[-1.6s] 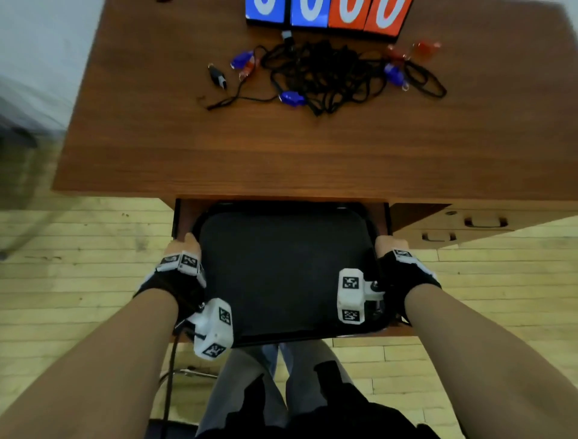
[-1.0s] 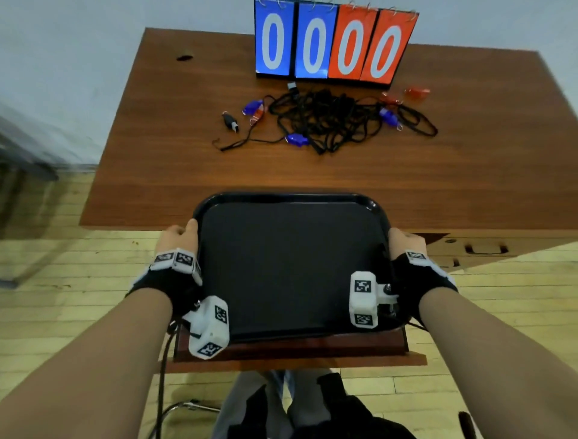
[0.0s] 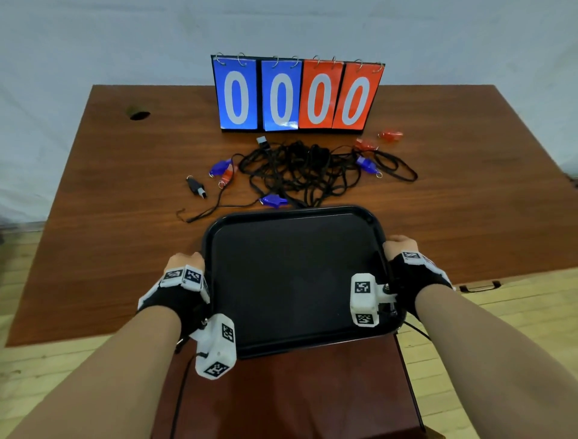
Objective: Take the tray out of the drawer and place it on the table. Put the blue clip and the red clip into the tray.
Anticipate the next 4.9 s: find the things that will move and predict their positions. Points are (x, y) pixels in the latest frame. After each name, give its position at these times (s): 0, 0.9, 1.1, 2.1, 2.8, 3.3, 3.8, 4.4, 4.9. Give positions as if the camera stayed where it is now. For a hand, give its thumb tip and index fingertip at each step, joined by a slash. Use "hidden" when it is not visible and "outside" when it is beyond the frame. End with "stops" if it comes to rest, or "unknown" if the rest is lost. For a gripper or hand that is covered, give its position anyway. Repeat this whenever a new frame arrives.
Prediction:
blue whistle-shaped clip: (274, 200) (267, 197) (252, 191) (204, 192) (257, 189) (312, 180) (309, 184) (273, 236) (245, 292)
blue whistle-shaped clip: (219, 167) (219, 167) (219, 167) (218, 166) (264, 187) (321, 180) (318, 184) (282, 235) (256, 293)
blue whistle-shaped clip: (367, 165) (367, 165) (367, 165) (367, 165) (367, 165) (366, 166) (363, 160) (298, 226) (266, 290)
left hand: (195, 256)/(202, 273) (227, 196)/(236, 198) (244, 186)/(249, 187) (196, 173)/(207, 178) (265, 179)/(268, 182) (319, 170)/(321, 174) (314, 175)/(319, 176) (277, 224)/(277, 228) (251, 284)/(249, 284)
right hand: (388, 248)/(385, 239) (264, 196)/(262, 187) (249, 196)/(245, 188) (217, 163)/(216, 155) (265, 187)/(267, 183) (371, 170)/(370, 161) (364, 161)/(365, 152) (298, 226)/(290, 214) (264, 292)/(255, 273)

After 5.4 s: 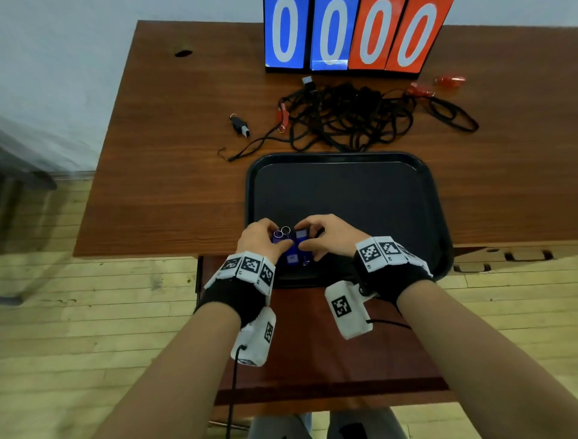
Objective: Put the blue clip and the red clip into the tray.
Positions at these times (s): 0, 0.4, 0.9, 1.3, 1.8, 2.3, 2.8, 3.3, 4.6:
red whistle-shaped clip: (284, 116) (284, 116) (284, 116) (275, 105) (265, 92) (302, 94) (311, 75) (374, 65) (405, 77)
red whistle-shaped clip: (421, 91) (421, 91) (421, 91) (421, 91) (421, 91) (421, 91) (421, 91) (414, 87) (405, 100)
left hand: (290, 236)/(276, 226) (278, 206)/(271, 206) (299, 116)/(300, 119) (292, 119)/(283, 107) (275, 109)/(260, 94) (304, 96)/(294, 78) (312, 82)/(309, 80) (377, 73)/(381, 73) (417, 81)/(407, 74)
right hand: (299, 244)/(292, 228) (305, 235)/(302, 217) (341, 152)/(337, 149) (330, 124)/(325, 123) (334, 117)/(326, 118) (310, 102)/(305, 97) (318, 79)/(305, 86) (413, 87)/(409, 85) (451, 78)/(449, 59)

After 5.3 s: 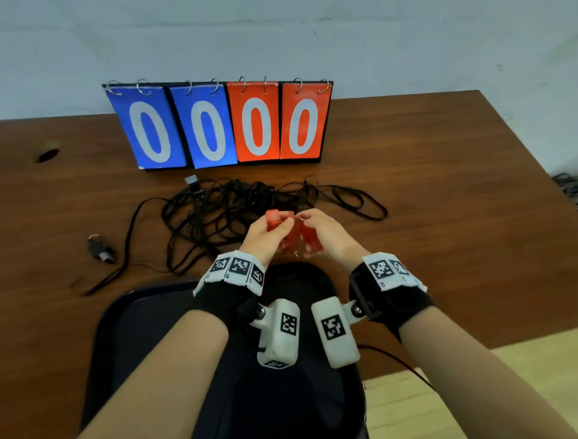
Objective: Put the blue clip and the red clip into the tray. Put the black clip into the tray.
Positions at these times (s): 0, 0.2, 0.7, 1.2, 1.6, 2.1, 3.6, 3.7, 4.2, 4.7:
red whistle-shaped clip: (275, 220) (252, 273) (205, 390) (214, 413) (221, 431) (216, 436) (215, 427) stops
red whistle-shaped clip: (290, 234) (270, 293) (235, 424) (244, 424) (240, 432) (239, 425) stops
red whistle-shaped clip: (310, 238) (288, 282) (248, 393) (252, 389) (249, 402) (257, 396) (255, 424) stops
black whistle-shaped clip: (101, 250) (101, 250) (101, 250) (101, 250) (101, 250) (101, 250) (101, 250) (101, 250) (101, 250) (92, 240)
left hand: (290, 219)/(295, 214) (270, 276)/(274, 266) (223, 399)/(211, 410) (234, 404)/(209, 381) (219, 396)/(206, 385) (214, 406)/(217, 393) (203, 375)/(205, 370) (203, 343)/(213, 340) (162, 224)/(174, 224) (102, 234)/(80, 229)
right hand: (303, 219)/(293, 219) (266, 275)/(270, 275) (218, 406)/(232, 394) (232, 399)/(240, 382) (228, 394)/(232, 388) (242, 405)/(251, 377) (258, 382)/(263, 360) (260, 353)/(266, 331) (217, 201)/(219, 189) (191, 188)/(201, 186)

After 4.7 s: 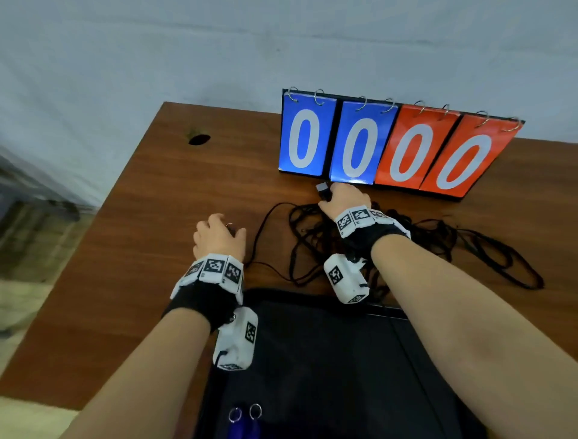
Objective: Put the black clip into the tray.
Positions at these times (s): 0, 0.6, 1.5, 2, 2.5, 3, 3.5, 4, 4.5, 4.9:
black whistle-shaped clip: (229, 229) (251, 218) (341, 244) (344, 236) (335, 240) (363, 243) (399, 272) (430, 375) outside outside
black whistle-shaped clip: (324, 191) (325, 191) (336, 225) (340, 217) (332, 219) (359, 221) (399, 248) (457, 369) outside outside
black whistle-shaped clip: hidden hidden hidden hidden (379, 217) (407, 215) (424, 249) (480, 364) outside outside
left hand: (241, 226)/(221, 216) (238, 213)/(247, 209) (338, 225)/(340, 231) (340, 218)/(343, 224) (333, 221)/(336, 226) (360, 222)/(366, 228) (398, 248)/(397, 251) (437, 345)/(438, 356) (432, 418)/(420, 410) (415, 437)/(401, 427)
right hand: (322, 200)/(330, 200) (325, 198)/(329, 192) (418, 231)/(400, 223) (384, 205)/(375, 201) (377, 222)/(380, 210) (388, 213)/(396, 198) (415, 230)/(404, 231) (449, 341)/(448, 348) outside outside

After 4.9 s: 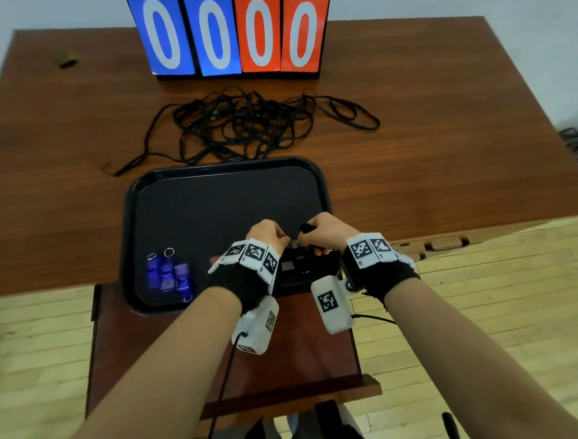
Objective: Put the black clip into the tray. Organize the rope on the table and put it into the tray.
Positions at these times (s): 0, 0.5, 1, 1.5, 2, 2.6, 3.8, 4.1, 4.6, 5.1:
black whistle-shaped clip: (309, 231) (312, 238) (315, 253) (315, 254) hidden hidden hidden (311, 253) stops
tangled black rope: (244, 124) (244, 124) (244, 124) (244, 124) (244, 124) (249, 125) (245, 118) (222, 121) (224, 119) (235, 123)
left hand: (288, 234)/(284, 236) (280, 241)/(278, 237) (279, 249)/(284, 250) (272, 239)/(279, 231) (240, 167)/(248, 165) (152, 149)/(160, 147) (62, 51)/(84, 61) (127, 57)/(148, 87) (109, 70)/(95, 66) (189, 95)/(177, 62)
right hand: (296, 242)/(302, 245) (301, 221)/(298, 238) (306, 236)/(308, 235) (312, 240)/(302, 234) (280, 176)/(273, 175) (152, 135)/(140, 136) (160, 117)/(160, 129) (193, 60)/(195, 77) (192, 84)/(193, 98) (210, 101)/(182, 101)

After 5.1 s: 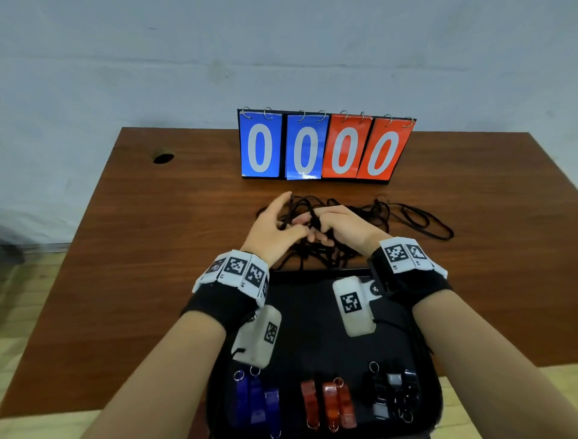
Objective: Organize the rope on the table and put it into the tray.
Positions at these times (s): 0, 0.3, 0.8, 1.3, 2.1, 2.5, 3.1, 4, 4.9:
tangled black rope: (321, 231) (318, 230) (326, 227) (324, 228) (340, 228) (340, 228) (330, 230) (336, 232) (354, 233)
left hand: (308, 225)/(292, 189) (307, 232)/(310, 252) (269, 220)/(269, 238) (292, 207)/(315, 223) (315, 226)/(323, 243) (321, 236)/(335, 243) (308, 239)/(323, 248) (330, 229)/(346, 248) (326, 201)/(323, 194)
right hand: (320, 227)/(295, 225) (322, 213)/(299, 209) (381, 192)/(371, 196) (348, 196)/(333, 207) (379, 219)/(399, 205) (340, 263)/(315, 258) (353, 239)/(345, 233) (351, 223)/(345, 228) (360, 233)/(349, 247)

